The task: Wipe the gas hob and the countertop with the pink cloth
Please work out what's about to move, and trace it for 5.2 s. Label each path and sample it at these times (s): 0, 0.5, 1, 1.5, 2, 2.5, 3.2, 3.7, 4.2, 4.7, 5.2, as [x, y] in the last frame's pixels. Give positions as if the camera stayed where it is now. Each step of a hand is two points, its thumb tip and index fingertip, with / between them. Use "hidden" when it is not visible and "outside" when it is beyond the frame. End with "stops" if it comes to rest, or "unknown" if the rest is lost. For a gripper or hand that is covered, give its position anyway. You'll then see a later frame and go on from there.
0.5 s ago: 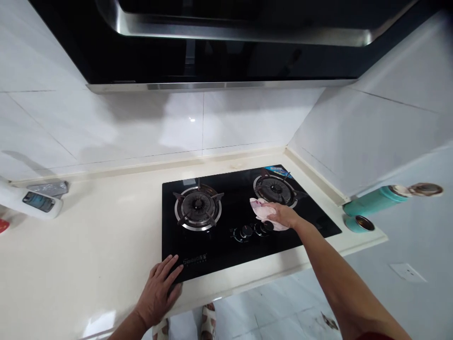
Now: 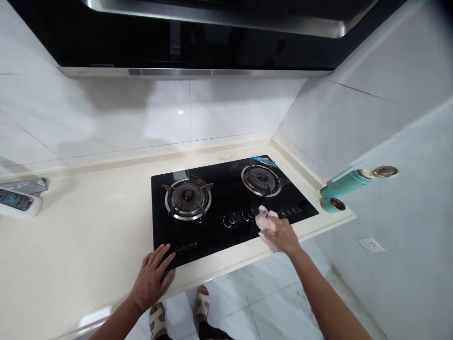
pink cloth: [267, 225] [261, 262] [251, 251] outside [121, 293] [141, 282] outside [122, 304] outside outside [84, 292]
left hand: [169, 268]/[175, 254] [169, 269]/[175, 254] [170, 272]/[175, 255] [117, 297]/[127, 276] [124, 323]/[118, 291] [144, 320]/[150, 300] outside [136, 333]/[141, 305] outside outside [100, 301]/[104, 281]
right hand: [265, 230]/[267, 218] [265, 268]/[264, 247] [245, 262]/[253, 245] outside/[134, 301] [176, 268]/[184, 251] [177, 269]/[186, 250] [175, 272]/[186, 253] stops

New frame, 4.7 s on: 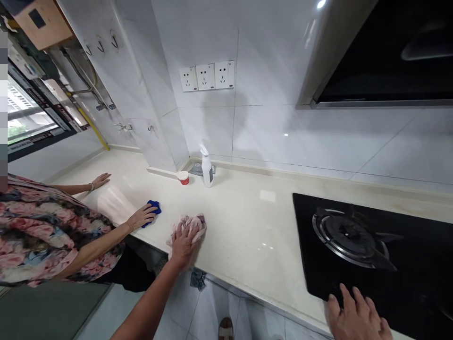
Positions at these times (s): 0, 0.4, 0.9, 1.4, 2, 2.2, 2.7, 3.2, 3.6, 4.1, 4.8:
pink cloth: [189, 232] [242, 249] [194, 233] [232, 213] [235, 259] [217, 232] [262, 202] [286, 261] [289, 278] [313, 264] [302, 261]
left hand: [195, 239]/[197, 227] [253, 265]/[257, 252] [202, 234]/[196, 219] [241, 215]/[240, 206] [237, 265]/[243, 253] [224, 229]/[224, 218] [273, 204]/[272, 195] [297, 279]/[305, 267] [287, 277]/[298, 264] [320, 286]/[324, 263] [230, 248]/[230, 237]

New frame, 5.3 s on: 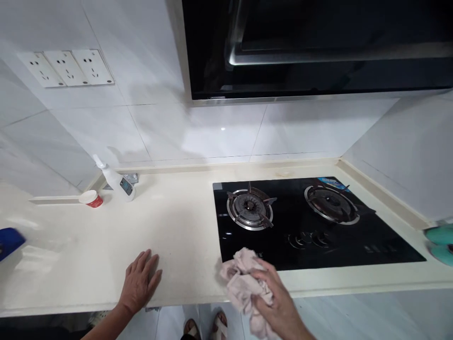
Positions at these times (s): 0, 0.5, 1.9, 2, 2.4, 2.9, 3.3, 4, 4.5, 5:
pink cloth: [246, 285] [241, 270] [209, 243] [219, 233] [207, 308] [236, 276] [199, 239] [232, 307] [182, 292] [103, 311]
left hand: [157, 271]/[156, 257] [157, 271]/[156, 257] [158, 271]/[157, 257] [158, 272]/[157, 257] [157, 272]/[157, 257] [158, 272]/[158, 259] [154, 274]/[155, 257] [148, 275]/[150, 262] [92, 278]/[97, 269] [82, 276]/[89, 270]
right hand: [256, 293]/[248, 274] [216, 272]/[221, 253] [207, 253]/[206, 241] [212, 241]/[212, 231] [199, 324]/[197, 300] [238, 285]/[229, 269] [181, 245]/[183, 233] [229, 323]/[227, 305] [169, 316]/[176, 294] [84, 332]/[75, 319]

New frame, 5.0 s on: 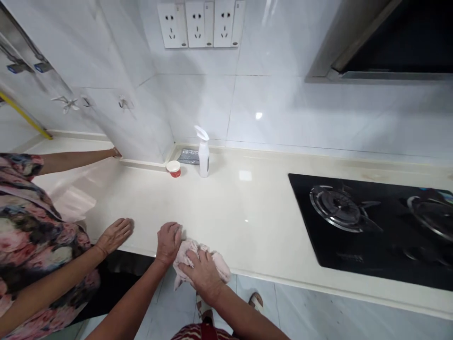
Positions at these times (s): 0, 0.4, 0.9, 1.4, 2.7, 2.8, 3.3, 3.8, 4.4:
pink cloth: [198, 263] [249, 276] [236, 235] [227, 238] [226, 197] [219, 194] [200, 241] [235, 268] [201, 255]
right hand: [185, 276]/[178, 264] [251, 286]/[238, 274] [246, 246]/[248, 231] [249, 237]/[252, 224] [229, 197]/[229, 192] [217, 191]/[220, 188] [183, 259]/[183, 246] [226, 281]/[221, 273] [188, 267]/[183, 259]

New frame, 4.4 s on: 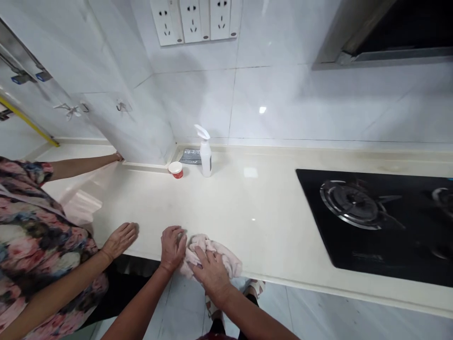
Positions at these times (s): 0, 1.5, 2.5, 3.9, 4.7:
pink cloth: [208, 257] [262, 244] [250, 232] [234, 218] [282, 175]
left hand: [184, 236]/[185, 232] [186, 235]/[187, 235] [187, 236]/[188, 236] [216, 247]/[217, 240] [214, 246]/[216, 237]
right hand: [196, 270]/[191, 262] [244, 244]/[254, 229] [257, 229]/[255, 220] [231, 233]/[222, 222] [277, 178]/[278, 172]

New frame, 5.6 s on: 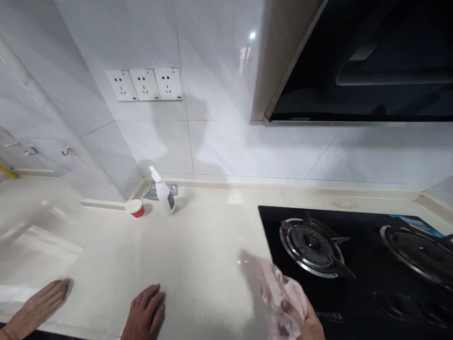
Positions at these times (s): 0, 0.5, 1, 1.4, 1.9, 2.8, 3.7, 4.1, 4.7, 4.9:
pink cloth: [282, 297] [265, 279] [224, 224] [177, 295] [248, 254] [175, 317] [109, 332] [128, 338] outside outside
left hand: [161, 307]/[165, 294] [162, 308]/[166, 295] [163, 312]/[163, 291] [164, 318]/[163, 291] [162, 312]/[165, 289] [207, 332]/[194, 291] outside/[117, 326] outside/[146, 327] outside outside
right hand: [285, 299]/[284, 285] [264, 297]/[262, 279] [217, 244]/[219, 233] [179, 324]/[169, 304] [245, 274]/[247, 262] [284, 318]/[286, 298] [288, 323]/[289, 301] [288, 319]/[289, 300] stops

